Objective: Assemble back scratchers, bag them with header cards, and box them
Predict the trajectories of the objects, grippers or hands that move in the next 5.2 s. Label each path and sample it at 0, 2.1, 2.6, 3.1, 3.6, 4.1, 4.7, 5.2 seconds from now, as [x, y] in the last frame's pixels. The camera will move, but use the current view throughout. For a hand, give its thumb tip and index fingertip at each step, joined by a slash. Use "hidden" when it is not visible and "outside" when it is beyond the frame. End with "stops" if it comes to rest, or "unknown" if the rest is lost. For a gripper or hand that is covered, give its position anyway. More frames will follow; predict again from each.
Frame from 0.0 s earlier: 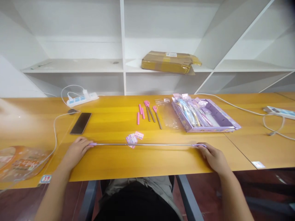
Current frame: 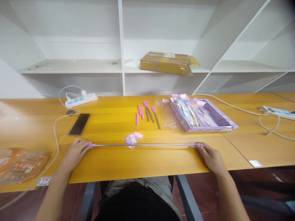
purple telescopic back scratcher: [145, 145] [137, 126] [126, 118] [128, 117] [129, 118] [131, 120] stops
clear plastic bag: [170, 114] [170, 114] [170, 114] [170, 114] [170, 114] [168, 112] [154, 105] [129, 127]
left hand: [93, 147]/[94, 145] [128, 133]/[127, 137] [127, 127]/[126, 131] [125, 126]/[126, 129] [127, 126]/[127, 130] [128, 128]/[129, 131] [133, 136]/[134, 134] [133, 135]/[134, 139]
right hand: [199, 146]/[196, 146] [143, 129]/[144, 120] [160, 116]/[158, 117] [163, 116]/[165, 116] [172, 118]/[176, 118] [172, 117]/[176, 119] [146, 125]/[146, 125] [140, 128]/[139, 122]

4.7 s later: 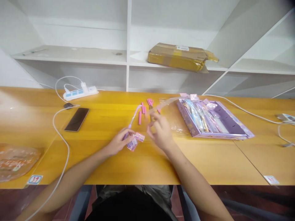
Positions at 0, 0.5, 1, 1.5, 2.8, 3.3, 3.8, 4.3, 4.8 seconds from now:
purple telescopic back scratcher: [132, 121] [131, 120] [160, 117] [139, 131] [134, 134] [126, 126] [120, 128] [120, 129] [114, 128]
clear plastic bag: [164, 106] [131, 131] [124, 123] [85, 128] [101, 123] [92, 120] [103, 123] [106, 124] [111, 126]
left hand: [133, 137]/[135, 135] [133, 137]/[134, 141] [130, 133]/[132, 135] [118, 121]/[118, 123] [131, 134]/[131, 133] [118, 121]/[119, 122] [126, 127]/[126, 128] [127, 129]/[128, 130] [134, 138]/[135, 138]
right hand: [149, 127]/[148, 127] [142, 129]/[141, 123] [157, 119]/[153, 118] [142, 132]/[142, 136] [138, 136]/[135, 127] [141, 133]/[142, 137] [139, 136]/[137, 138] [139, 139]/[138, 137] [134, 143]/[135, 136]

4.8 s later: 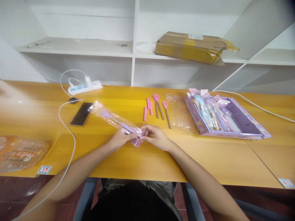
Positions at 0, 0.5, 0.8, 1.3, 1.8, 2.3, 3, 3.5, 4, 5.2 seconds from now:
purple telescopic back scratcher: [119, 123] [121, 122] [123, 121] [123, 124] [122, 124] [122, 124] [131, 127] [139, 155] [138, 165] [138, 175]
clear plastic bag: [117, 121] [118, 118] [120, 118] [118, 120] [118, 120] [119, 121] [130, 124] [139, 158] [138, 169] [138, 175]
left hand: [139, 134]/[140, 134] [137, 131]/[137, 131] [138, 133]/[139, 133] [142, 140]/[141, 139] [143, 140]/[141, 141] [143, 140]/[141, 142] [142, 151]/[144, 147] [136, 135]/[137, 132] [136, 131]/[136, 129] [139, 133]/[138, 132]
right hand: [140, 139]/[140, 132] [144, 139]/[142, 131] [144, 138]/[143, 138] [141, 134]/[142, 134] [141, 136]/[143, 130] [141, 135]/[141, 129] [143, 133]/[140, 132] [138, 150]/[136, 149] [145, 132]/[148, 133] [143, 135]/[146, 135]

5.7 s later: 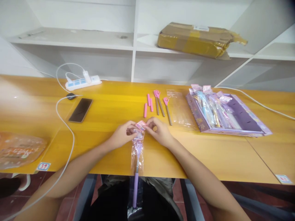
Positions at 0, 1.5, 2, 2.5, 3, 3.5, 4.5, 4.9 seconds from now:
purple telescopic back scratcher: [137, 171] [136, 171] [136, 171] [137, 165] [137, 166] [137, 166] [191, 95] [213, 106]
clear plastic bag: [137, 172] [136, 170] [136, 171] [136, 168] [136, 168] [137, 169] [189, 93] [212, 105]
pink header card: [141, 125] [137, 136] [138, 138] [137, 131] [138, 130] [139, 132] [171, 71] [205, 88]
left hand: [139, 134]/[139, 128] [135, 125]/[135, 128] [136, 126]/[137, 129] [141, 136]/[138, 137] [140, 133]/[139, 136] [138, 134]/[139, 137] [131, 120]/[130, 117] [132, 121]/[133, 120]
right hand: [144, 127]/[146, 127] [143, 135]/[139, 133] [142, 132]/[142, 130] [144, 132]/[142, 133] [141, 133]/[145, 131] [141, 135]/[138, 126] [190, 100]/[189, 98] [217, 109]/[218, 106]

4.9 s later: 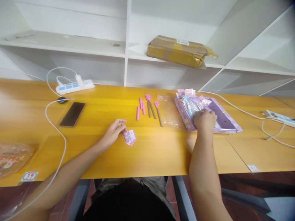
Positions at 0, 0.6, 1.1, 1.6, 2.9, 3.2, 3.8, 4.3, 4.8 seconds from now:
pink-clawed metal back scratcher: [159, 114] [159, 114] [159, 111] [147, 112] [143, 123] [156, 113] [160, 119] [159, 119] [158, 120]
pink handle grip: [138, 114] [138, 114] [138, 114] [138, 114] [130, 133] [130, 132] [128, 127] stops
left hand: [125, 124]/[126, 123] [126, 127]/[127, 126] [127, 129]/[127, 127] [127, 129]/[127, 128] [135, 139]/[133, 136] [132, 133]/[131, 132] [128, 128]/[126, 128] [129, 127]/[129, 126] [130, 128]/[129, 128]
right hand: [200, 111]/[200, 109] [164, 112]/[166, 114] [161, 116]/[164, 117] [150, 115]/[149, 116] [131, 136]/[134, 132] [148, 117]/[144, 126] [154, 116]/[149, 122] [152, 117]/[147, 122] [151, 118]/[147, 123]

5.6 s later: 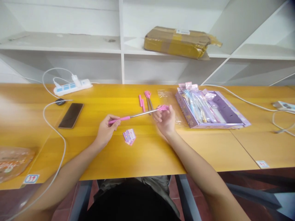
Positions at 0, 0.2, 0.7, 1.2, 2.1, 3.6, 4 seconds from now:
pink-clawed metal back scratcher: [148, 112] [148, 114] [145, 118] [143, 123] [141, 128] [148, 134] [153, 140]
pink handle grip: [120, 120] [120, 120] [120, 122] [124, 126] [126, 130] [86, 133] [93, 140]
left hand: [120, 120]/[118, 120] [121, 121]/[119, 120] [122, 122]/[119, 122] [125, 126]/[123, 126] [128, 130]/[127, 129] [84, 136]/[87, 136] [91, 145]/[91, 144]
right hand: [169, 104]/[159, 109] [169, 103]/[163, 108] [158, 112]/[156, 115] [152, 118]/[149, 122] [148, 124]/[144, 129] [211, 133]/[201, 129] [203, 139]/[199, 136]

